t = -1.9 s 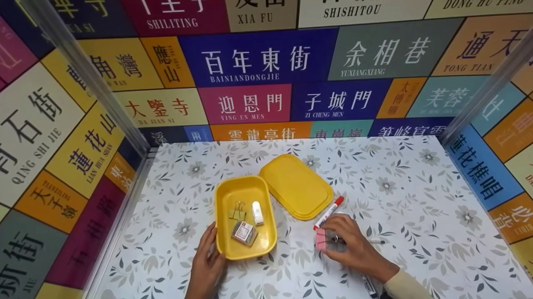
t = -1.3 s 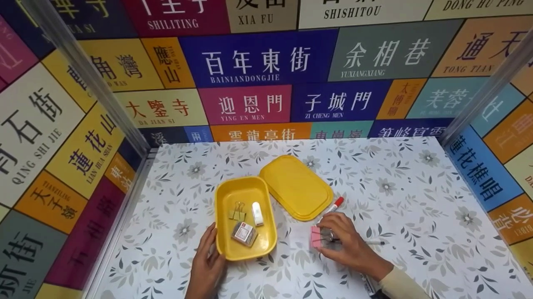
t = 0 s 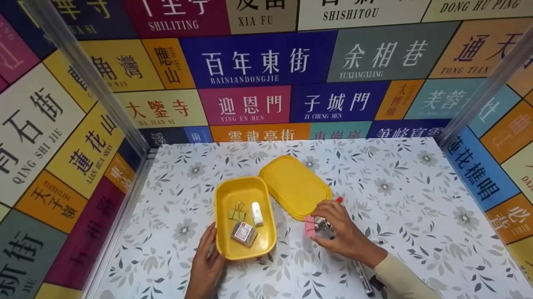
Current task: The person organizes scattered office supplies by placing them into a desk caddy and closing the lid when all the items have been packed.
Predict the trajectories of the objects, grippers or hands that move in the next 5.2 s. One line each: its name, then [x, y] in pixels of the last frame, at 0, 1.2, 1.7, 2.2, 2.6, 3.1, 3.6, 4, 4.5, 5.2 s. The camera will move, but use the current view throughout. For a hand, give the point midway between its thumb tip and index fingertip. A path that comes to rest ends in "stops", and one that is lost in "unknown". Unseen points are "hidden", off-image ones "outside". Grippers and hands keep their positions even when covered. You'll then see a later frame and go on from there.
pink binder clip: [311, 227] [299, 220] [294, 219] [286, 216] [281, 214] [277, 213] [272, 213] [268, 214] [260, 216] [253, 218]
right hand: [316, 223] [304, 216] [299, 215] [291, 213] [288, 212] [283, 210] [278, 210] [274, 211] [266, 213] [259, 215]

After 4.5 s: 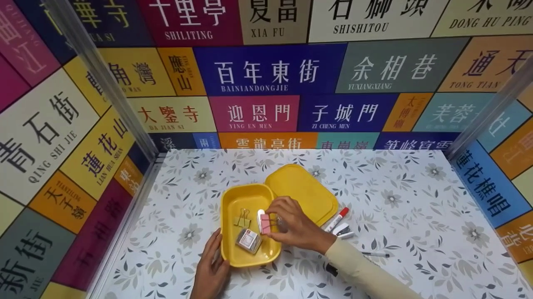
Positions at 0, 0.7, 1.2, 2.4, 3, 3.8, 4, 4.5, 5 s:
pink binder clip: [266, 223] [258, 226] [253, 223] stops
right hand: [272, 221] [265, 223] [260, 220] [257, 215] [258, 214] [277, 212] [284, 213] [296, 216] [310, 218]

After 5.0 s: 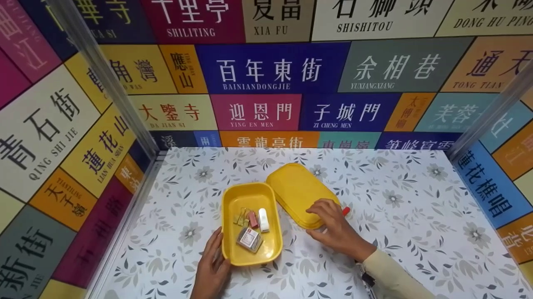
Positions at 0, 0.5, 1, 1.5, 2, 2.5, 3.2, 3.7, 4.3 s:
right hand: [311, 218] [324, 224] [333, 224] [340, 224] [341, 227] stops

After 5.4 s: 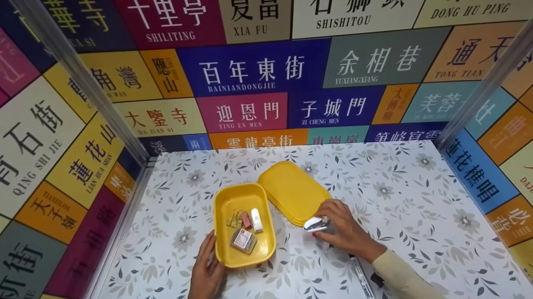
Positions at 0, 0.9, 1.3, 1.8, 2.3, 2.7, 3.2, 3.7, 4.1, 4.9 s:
small white stapler: [316, 224] [301, 224] [295, 226] [287, 228] [277, 235] [270, 239] [264, 242] [261, 244] [260, 244] [258, 248]
right hand: [320, 221] [307, 220] [301, 221] [294, 224] [283, 229] [276, 233] [271, 237] stops

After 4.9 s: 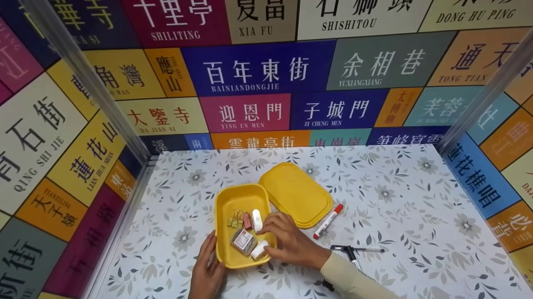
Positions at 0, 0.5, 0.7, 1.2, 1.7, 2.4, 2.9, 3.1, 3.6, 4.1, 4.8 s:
right hand: [268, 237] [282, 234] [287, 233] [299, 233] [313, 231] [333, 231] [342, 234] [345, 236] [353, 245] [359, 250] [365, 256]

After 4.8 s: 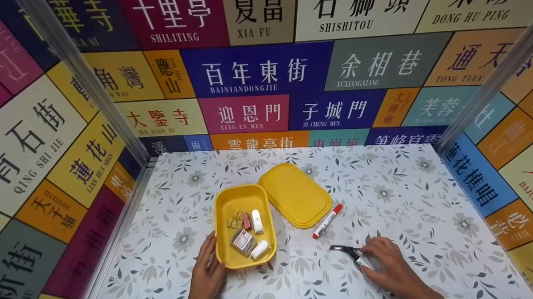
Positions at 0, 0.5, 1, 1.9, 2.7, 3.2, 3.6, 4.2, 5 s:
black-capped marker: [365, 266] [365, 266] [364, 266] [364, 263] [356, 254] [355, 252] [351, 249] [343, 241] [330, 230]
right hand: [364, 256] [365, 261] [367, 261] [367, 259] [360, 252] [359, 250] [355, 245] [347, 237] [334, 226]

